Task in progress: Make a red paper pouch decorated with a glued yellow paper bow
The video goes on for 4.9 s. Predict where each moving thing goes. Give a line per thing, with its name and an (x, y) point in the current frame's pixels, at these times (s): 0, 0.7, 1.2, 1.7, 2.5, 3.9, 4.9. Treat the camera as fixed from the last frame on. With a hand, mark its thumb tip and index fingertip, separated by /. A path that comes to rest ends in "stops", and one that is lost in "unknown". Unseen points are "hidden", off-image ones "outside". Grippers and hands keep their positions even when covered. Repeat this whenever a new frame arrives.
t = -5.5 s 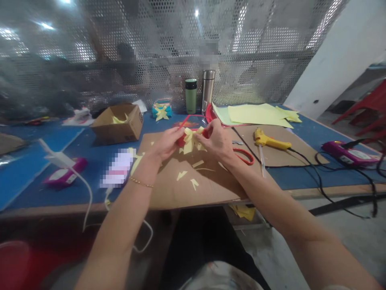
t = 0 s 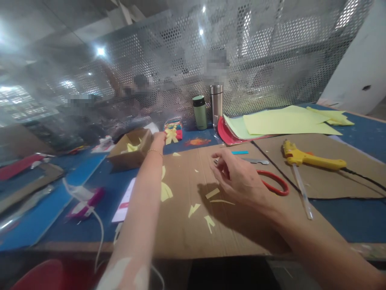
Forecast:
yellow paper scraps: (205, 209) (205, 209) (205, 209) (205, 209) (205, 210) (201, 278) hidden
right hand: (215, 168)/(211, 161) (216, 165)/(213, 162) (216, 168)/(214, 168) (209, 179)/(207, 183) (215, 173)/(211, 176) outside (208, 232)/(203, 234)

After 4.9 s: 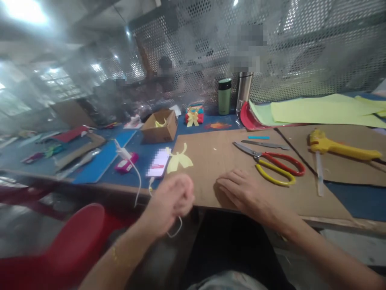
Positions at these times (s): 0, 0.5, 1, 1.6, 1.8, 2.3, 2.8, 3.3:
flat yellow paper bow cutout: (179, 160) (179, 160) (179, 160) (206, 160) (206, 158) (209, 162) (186, 147) (180, 150)
stack of yellow and green paper: (320, 110) (320, 110) (320, 110) (320, 110) (320, 110) (320, 110) (320, 110) (311, 106)
right hand: (220, 189)/(215, 191) (218, 187)/(215, 190) (219, 187)/(217, 191) (219, 187)/(218, 190) (220, 185)/(221, 189) (259, 160)/(254, 165) (283, 150)/(277, 156) (274, 112)/(273, 107)

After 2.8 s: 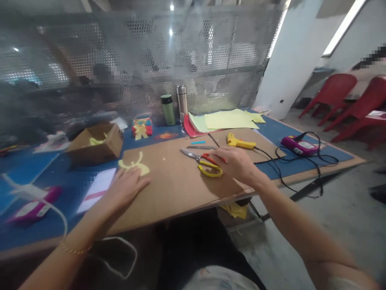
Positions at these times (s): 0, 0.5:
flat yellow paper bow cutout: (134, 167) (127, 171)
left hand: (146, 180)/(143, 180) (165, 188)/(163, 177)
right hand: (212, 153)/(211, 159) (206, 125)/(206, 121)

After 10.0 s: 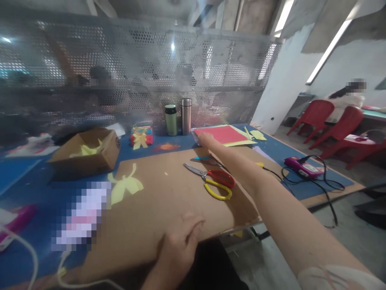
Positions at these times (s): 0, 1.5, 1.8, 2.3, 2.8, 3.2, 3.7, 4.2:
red paper sheet: hidden (171, 168) (171, 197) (171, 196) (169, 195) (169, 193) (169, 193) (172, 195)
small brown cardboard mat: (253, 156) (253, 156) (253, 156) (253, 156) (264, 171) (268, 176) (267, 173) (268, 170)
left hand: (199, 226)/(209, 225) (193, 232)/(202, 227) (174, 238)/(180, 218) (165, 236)/(177, 223) (165, 234)/(174, 220) (162, 233)/(174, 220) (162, 233)/(175, 220) (165, 236)/(179, 221)

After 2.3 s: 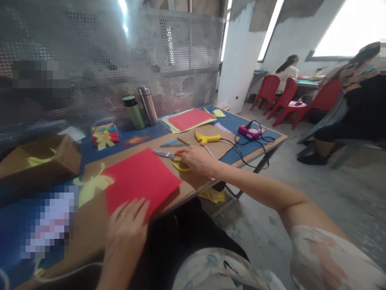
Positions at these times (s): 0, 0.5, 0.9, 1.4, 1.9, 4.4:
red paper sheet: (142, 183) (140, 183) (140, 181) (140, 181) (143, 182) (151, 177)
small brown cardboard mat: (211, 143) (214, 142) (216, 146) (218, 144) (219, 141) (204, 150)
left hand: (142, 216)/(151, 203) (141, 214)/(148, 201) (140, 215)/(148, 202) (140, 215)/(149, 201) (142, 216)/(152, 200) (156, 203)/(160, 205)
right hand: (186, 160)/(186, 161) (215, 157)/(218, 157) (224, 167)/(225, 165) (222, 162)/(225, 162) (223, 155)/(223, 157) (153, 132)/(153, 127)

